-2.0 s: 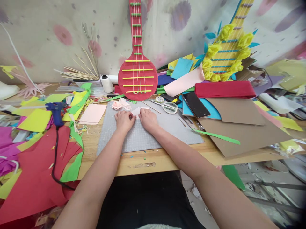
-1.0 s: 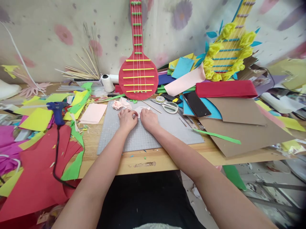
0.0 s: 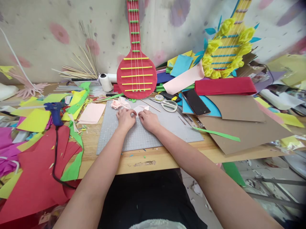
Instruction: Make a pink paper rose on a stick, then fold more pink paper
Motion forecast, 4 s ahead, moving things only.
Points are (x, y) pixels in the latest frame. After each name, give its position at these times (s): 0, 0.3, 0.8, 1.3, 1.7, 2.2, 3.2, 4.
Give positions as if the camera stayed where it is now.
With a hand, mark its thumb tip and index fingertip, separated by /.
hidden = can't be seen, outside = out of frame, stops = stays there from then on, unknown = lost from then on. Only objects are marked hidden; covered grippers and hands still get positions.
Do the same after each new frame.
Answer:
left hand: (134, 116)/(136, 115) (126, 117)/(133, 111) (132, 117)/(134, 111) (136, 120)/(140, 119) (138, 117)/(142, 109) (139, 116)/(139, 106) (139, 116)/(140, 115) (134, 117)/(140, 115)
right hand: (140, 116)/(139, 116) (139, 116)/(138, 116) (147, 115)/(144, 114) (149, 114)/(147, 111) (149, 114)/(146, 111) (148, 116)/(145, 112) (144, 114)/(144, 114) (146, 117)/(143, 115)

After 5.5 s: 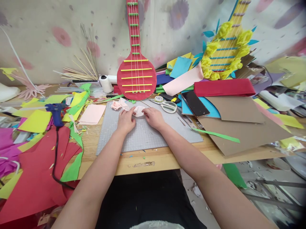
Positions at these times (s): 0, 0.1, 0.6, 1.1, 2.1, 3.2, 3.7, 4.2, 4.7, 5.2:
folded pale pink paper: (139, 111) (140, 111) (140, 113) (140, 112) (140, 111) (141, 113) (142, 114) (143, 115) (143, 116) (144, 118)
left hand: (133, 119)/(136, 108) (134, 119)/(137, 108) (136, 117)/(136, 110) (136, 116)/(135, 109) (139, 116)/(139, 116) (136, 117)/(132, 111) (134, 112)/(132, 113) (131, 118)/(135, 116) (143, 109)/(142, 108) (143, 114)/(146, 109)
right hand: (147, 115)/(142, 113) (149, 115)/(143, 112) (146, 116)/(144, 111) (146, 114)/(143, 110) (142, 115)/(142, 113) (150, 115)/(148, 112) (153, 112)/(152, 109) (154, 111)/(152, 107) (155, 109)/(154, 106) (155, 109)/(155, 106)

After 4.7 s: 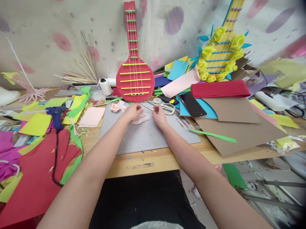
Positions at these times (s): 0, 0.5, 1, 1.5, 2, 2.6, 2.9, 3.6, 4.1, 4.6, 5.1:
folded pale pink paper: (142, 118) (143, 120) (142, 110) (139, 114) (141, 115) (141, 115) (141, 115) (141, 115) stops
left hand: (142, 111)/(141, 110) (141, 116)/(144, 111) (139, 114)/(138, 110) (135, 120)/(135, 113) (137, 117)/(137, 117) (137, 116)/(136, 113) (137, 116)/(137, 115) (138, 117)/(140, 116) (136, 117)/(140, 116) (134, 113)/(136, 109) (141, 114)/(141, 111)
right hand: (154, 111)/(153, 108) (154, 111)/(153, 108) (150, 113)/(149, 107) (148, 117)/(145, 112) (147, 116)/(145, 112) (147, 115)/(145, 111) (147, 115)/(145, 114) (145, 115)/(143, 115) (147, 115)/(145, 115) (149, 116)/(147, 113) (147, 111)/(147, 110)

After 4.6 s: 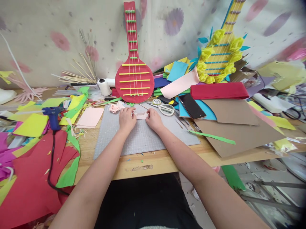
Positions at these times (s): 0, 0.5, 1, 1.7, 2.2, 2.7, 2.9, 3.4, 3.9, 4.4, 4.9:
folded pale pink paper: (141, 116) (143, 116) (142, 114) (138, 118) (137, 118) (135, 113) (134, 113) stops
left hand: (133, 114)/(136, 109) (140, 115)/(140, 112) (140, 114)/(140, 114) (132, 119)/(136, 118) (135, 119)/(135, 113) (137, 112)/(137, 112) (135, 112)/(136, 112) (132, 111)/(133, 111) (134, 112)/(134, 112) (129, 112)/(130, 111) (133, 112)/(133, 112)
right hand: (149, 117)/(146, 113) (147, 112)/(146, 111) (142, 115)/(143, 112) (142, 119)/(141, 118) (141, 119)/(139, 115) (138, 116)/(140, 112) (138, 116)/(140, 112) (138, 117)/(140, 114) (136, 115)/(139, 118) (138, 116)/(141, 118) (135, 119)/(139, 122)

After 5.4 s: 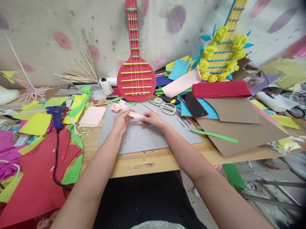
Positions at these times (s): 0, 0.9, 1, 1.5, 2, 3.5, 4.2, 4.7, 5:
folded pale pink paper: (137, 116) (136, 114) (136, 114) (135, 114) (135, 114) (136, 116) (135, 113) (141, 109) (141, 109)
left hand: (128, 110)/(130, 110) (135, 113)/(133, 113) (134, 113)/(132, 112) (133, 112)/(132, 112) (133, 113)/(132, 112) (135, 112)/(133, 111) (121, 106)/(123, 107) (107, 105)/(109, 106) (101, 107)/(101, 105)
right hand: (138, 119)/(141, 121) (140, 118)/(141, 120) (141, 117)/(143, 119) (142, 114)/(144, 117) (142, 116)/(142, 114) (139, 116)/(141, 118) (144, 114)/(146, 116) (147, 111)/(149, 106) (145, 114)/(145, 115)

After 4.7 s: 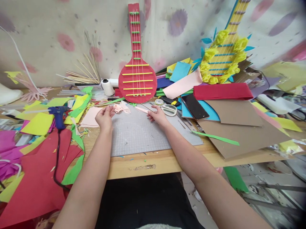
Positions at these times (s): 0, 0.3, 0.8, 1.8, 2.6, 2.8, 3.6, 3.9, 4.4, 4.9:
pale pink paper sheet: (91, 117) (91, 117) (91, 117) (95, 114) (88, 99) (102, 97) (140, 119) (138, 118) stops
left hand: (109, 106)/(110, 107) (103, 108)/(102, 105) unknown
right hand: (148, 112)/(150, 107) (146, 115)/(146, 116) (146, 116)/(146, 118) (146, 116)/(146, 118) (146, 116)/(145, 117) (142, 115)/(142, 113) (149, 114)/(149, 107) (144, 117)/(143, 113) (147, 120)/(146, 115) (145, 116)/(148, 110)

